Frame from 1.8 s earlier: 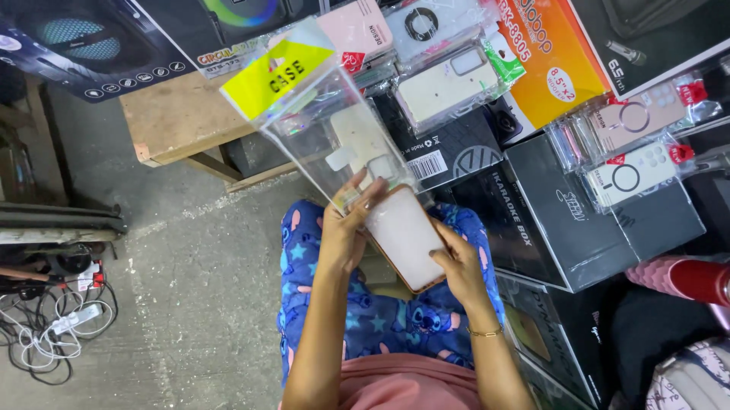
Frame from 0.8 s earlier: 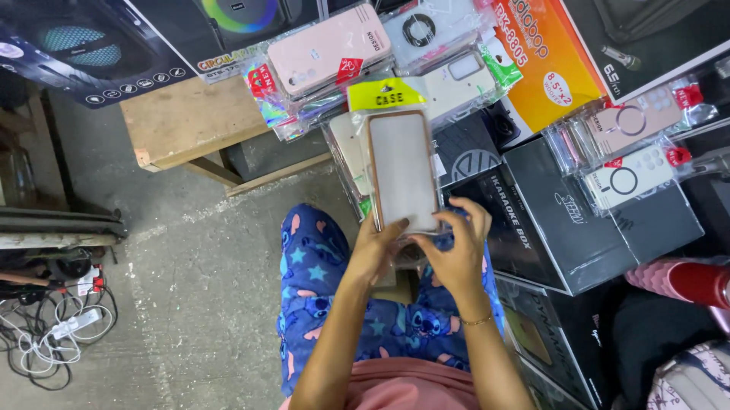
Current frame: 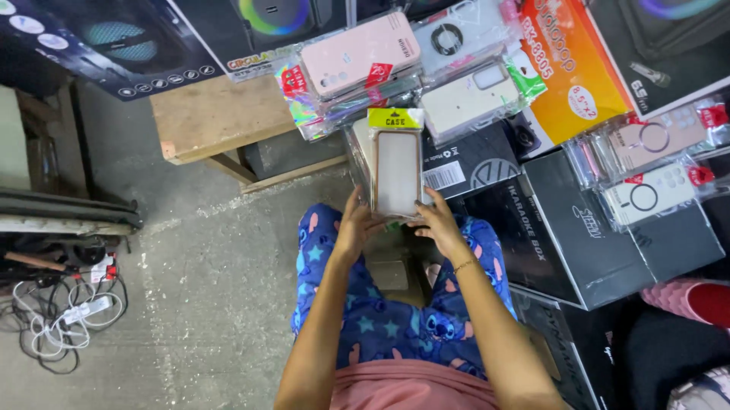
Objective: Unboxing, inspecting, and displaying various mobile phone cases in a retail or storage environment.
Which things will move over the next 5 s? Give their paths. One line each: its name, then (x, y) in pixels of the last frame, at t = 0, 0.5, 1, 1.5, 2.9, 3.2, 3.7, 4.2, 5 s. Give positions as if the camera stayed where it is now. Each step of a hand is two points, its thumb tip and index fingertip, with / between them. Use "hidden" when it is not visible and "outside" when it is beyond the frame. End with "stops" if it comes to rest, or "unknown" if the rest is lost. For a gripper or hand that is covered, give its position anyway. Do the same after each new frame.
brown phone case: (398, 173) (397, 177) (396, 177) (412, 181) (641, 210) (692, 213) outside (698, 185) (684, 201)
clear sleeve with yellow CASE header: (397, 165) (397, 169) (396, 171) (414, 171) (649, 203) (704, 207) outside (708, 181) (694, 198)
left hand: (365, 207)/(360, 187) (385, 214)/(380, 216) (379, 210)/(371, 211) (387, 219)/(384, 207) (538, 222)/(543, 222) (581, 213)/(584, 201) (617, 214)/(647, 186) (581, 232)/(619, 208) (471, 248)/(481, 230)
right hand: (417, 207)/(422, 189) (421, 222)/(424, 214) (417, 211)/(429, 214) (429, 224)/(425, 216) (559, 247)/(576, 240) (597, 244)/(614, 240) (654, 210)/(660, 209) (642, 213)/(678, 223) (522, 221)/(553, 201)

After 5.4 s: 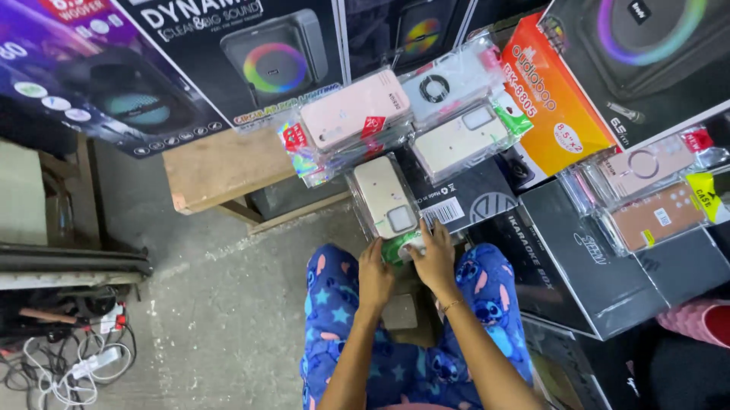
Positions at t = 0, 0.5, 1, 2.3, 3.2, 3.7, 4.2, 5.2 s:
cream phone case: (386, 198) (404, 219) (435, 220) (434, 202) (423, 203) (393, 197) (403, 198) (390, 201)
clear sleeve with green header: (389, 208) (405, 230) (432, 231) (432, 185) (421, 187) (389, 191) (393, 184) (376, 186)
white foam insert: hidden hidden hidden (434, 202) (424, 203) (393, 198) (403, 198) (391, 201)
left hand: (386, 264)/(379, 238) (390, 249)/(392, 244) (404, 259)/(407, 250) (421, 247)/(407, 203) (408, 229)/(400, 201) (384, 226)/(370, 201) (407, 235)/(396, 212) (396, 233)/(383, 208)
right hand: (409, 247)/(423, 218) (428, 259)/(429, 247) (448, 241)/(454, 219) (464, 256)/(473, 231) (448, 267)/(459, 239) (441, 289)/(438, 281) (440, 264)/(440, 254) (446, 269)/(438, 249)

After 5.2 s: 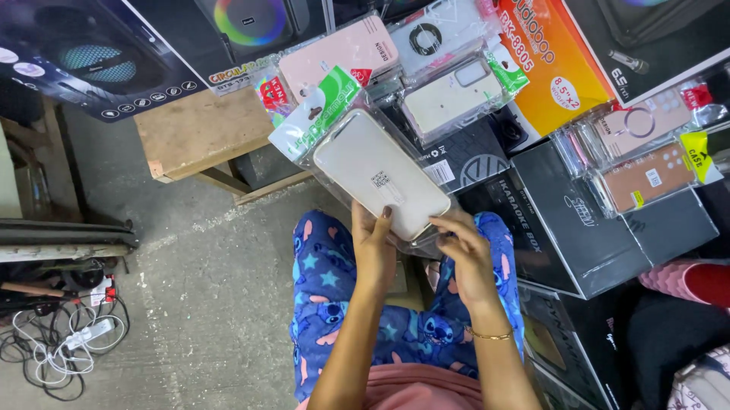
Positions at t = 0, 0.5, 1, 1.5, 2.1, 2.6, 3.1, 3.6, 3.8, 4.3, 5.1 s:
cream phone case: (381, 177) (396, 204) (506, 182) (403, 188) (481, 201) (470, 204) (455, 185) (434, 181) (437, 186) (442, 193) (414, 205)
clear sleeve with green header: (365, 161) (321, 164) (343, 178) (377, 167) (386, 182) (386, 174) (366, 182) stops
white foam insert: (381, 177) (396, 204) (506, 182) hidden hidden hidden hidden hidden (437, 186) (442, 193) (433, 201)
left hand: (388, 209)/(374, 184) (350, 200)/(342, 184) (360, 208)/(336, 176) (406, 221)/(391, 181) (389, 213)/(383, 181) (380, 200)/(379, 183) (432, 215)/(435, 186) (421, 221)/(422, 198) (420, 217)/(404, 183) (400, 210)/(408, 198) (417, 226)/(417, 191)
right hand: (440, 245)/(431, 224) (435, 242)/(451, 227) (532, 232)/(555, 228) (436, 254)/(427, 239) (479, 231)/(489, 215) (471, 231)/(481, 215) (454, 222)/(462, 198) (435, 227)/(451, 184) (469, 216)/(451, 193) (476, 214)/(459, 197) (422, 247)/(445, 198)

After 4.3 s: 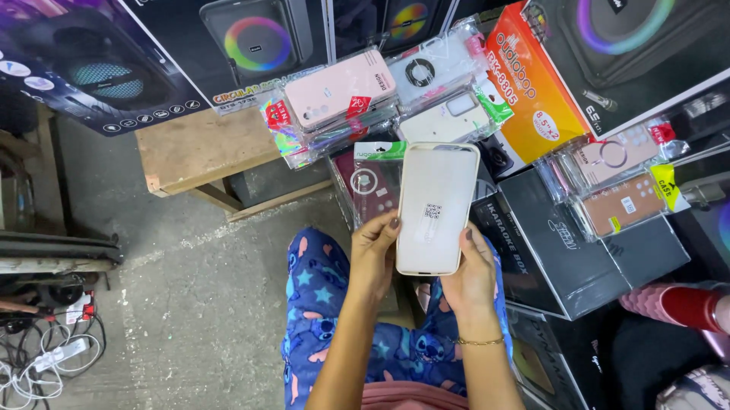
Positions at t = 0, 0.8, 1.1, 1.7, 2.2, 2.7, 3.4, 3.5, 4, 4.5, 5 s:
cream phone case: (435, 210) (409, 220) (383, 209) (395, 208) (422, 215) (412, 211) (404, 209) (429, 204) (436, 211) (427, 213) (433, 213)
white foam insert: (435, 210) (427, 216) (474, 209) (450, 211) (430, 210) (412, 211) (407, 209) hidden hidden hidden hidden
left hand: (395, 224)/(402, 214) (412, 240)/(412, 207) (351, 222)/(394, 197) (370, 221)/(393, 210) (404, 232)/(422, 219) (395, 225)/(407, 214) (401, 229)/(391, 198) (400, 233)/(420, 195) (444, 211)/(438, 167) (411, 236)/(405, 191) (433, 235)/(429, 190)
right hand: (467, 230)/(451, 213) (417, 259)/(438, 214) (484, 238)/(482, 221) (457, 242)/(470, 217) (417, 253)/(422, 224) (416, 253)/(421, 226) (414, 260)/(422, 225) (414, 262)/(426, 223) (433, 269)/(426, 238) (446, 259)/(451, 213) (442, 250)/(434, 218)

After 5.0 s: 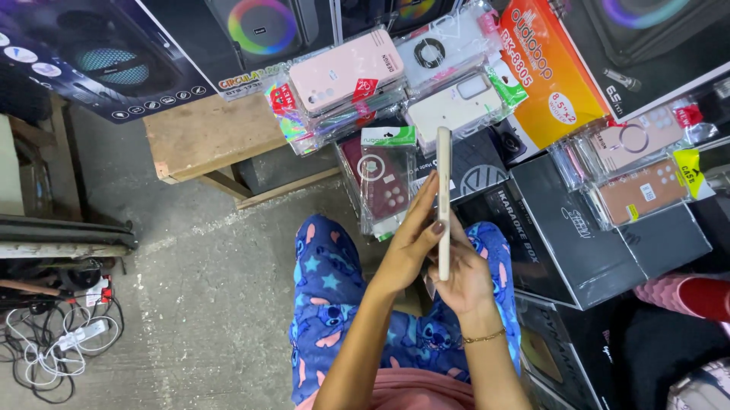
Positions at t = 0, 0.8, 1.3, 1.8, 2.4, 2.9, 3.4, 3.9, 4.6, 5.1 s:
cream phone case: (444, 203) (412, 204) (422, 201) (531, 216) (516, 192) (459, 207) (432, 248) (417, 257) (404, 224) (411, 189)
clear sleeve with green header: (387, 182) (387, 182) (387, 182) (387, 182) (402, 199) (382, 162) (321, 179) (331, 183) (386, 154) (421, 180)
left hand: (442, 226)/(440, 179) (394, 211)/(421, 187) (409, 223)/(418, 194) (352, 200)/(349, 192) (385, 236)/(391, 227) (376, 212)/(381, 200) (370, 204)/(356, 190) (367, 208)/(354, 201) (390, 230)/(380, 185) (416, 241)/(408, 202)
right hand: (452, 241)/(444, 208) (421, 251)/(432, 230) (402, 264)/(424, 231) (524, 247)/(536, 219) (500, 223)/(518, 194) (460, 228)/(467, 197) (451, 261)/(458, 231) (437, 267)/(440, 235) (426, 274)/(441, 232) (432, 240)/(447, 220)

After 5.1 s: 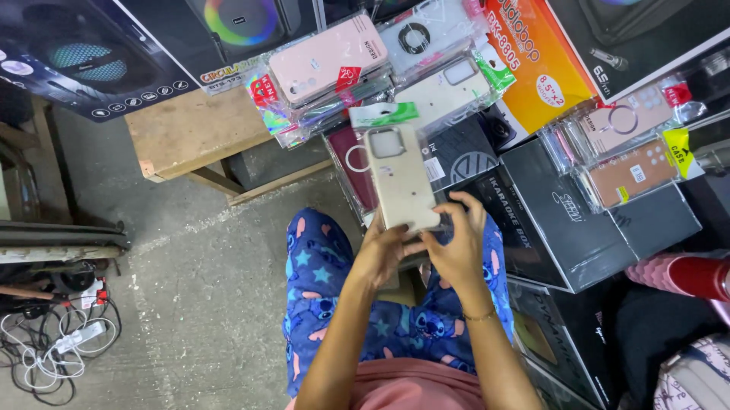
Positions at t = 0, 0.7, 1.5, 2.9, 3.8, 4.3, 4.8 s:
cream phone case: (401, 180) (377, 188) (377, 188) (373, 194) (434, 251) (396, 216) (389, 220)
clear sleeve with green header: (398, 171) (374, 181) (373, 180) (366, 186) (340, 190) (385, 172) (347, 159)
left hand: (407, 233)/(399, 193) (368, 231)/(343, 203) (364, 228)/(364, 227) (366, 214)/(366, 194) (343, 208)/(330, 185) (370, 213)/(394, 207) (345, 198)/(362, 187)
right hand: (423, 231)/(438, 210) (401, 236)/(408, 211) (406, 223)/(406, 223) (398, 236)/(395, 230) (463, 270)/(471, 248) (422, 255)/(405, 237) (406, 252)/(406, 230)

